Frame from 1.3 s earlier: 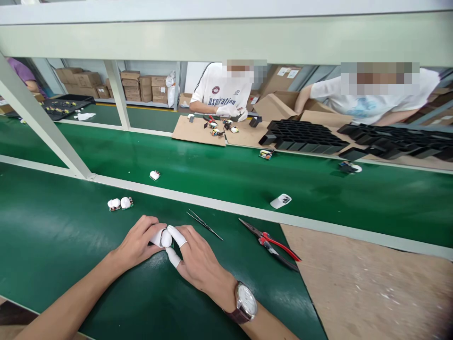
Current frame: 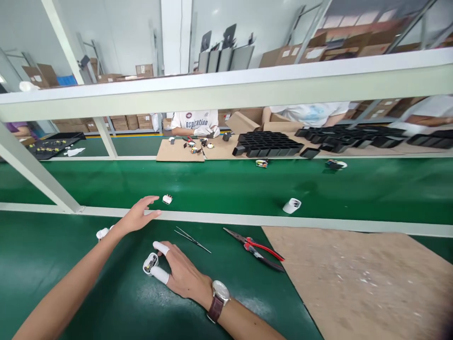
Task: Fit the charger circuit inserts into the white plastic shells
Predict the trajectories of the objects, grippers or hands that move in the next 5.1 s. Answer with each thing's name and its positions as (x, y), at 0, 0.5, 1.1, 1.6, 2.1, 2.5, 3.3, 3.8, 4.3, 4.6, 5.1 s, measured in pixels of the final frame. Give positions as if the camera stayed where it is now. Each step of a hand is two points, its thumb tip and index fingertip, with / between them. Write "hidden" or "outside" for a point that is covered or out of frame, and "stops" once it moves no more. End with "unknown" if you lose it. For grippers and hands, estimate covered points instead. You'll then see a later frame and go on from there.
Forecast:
white-capped circuit insert: (167, 199) (159, 216) (129, 237) stops
metal tweezers: (193, 240) (193, 240) (193, 240) (193, 240) (193, 240) (193, 240) (193, 240) (176, 238) (166, 269) (165, 270) (165, 266)
left hand: (158, 212)/(160, 200) (163, 218)/(169, 208) (155, 272)/(161, 246) (151, 267)/(156, 246) (153, 272)/(156, 247) (154, 271)/(157, 247) (155, 274)/(157, 247) (155, 271)/(160, 260) (162, 284)/(164, 256) (162, 285)/(164, 256) (161, 283)/(163, 249)
right hand: (155, 270)/(153, 245) (152, 280)/(150, 251) (160, 264)/(154, 256) (162, 272)/(147, 264) (155, 272)/(146, 255) (159, 272)/(149, 260) (163, 261)/(155, 246) (185, 242)/(178, 240) (183, 280)/(176, 282) (180, 279)/(175, 284) (184, 277)/(176, 282)

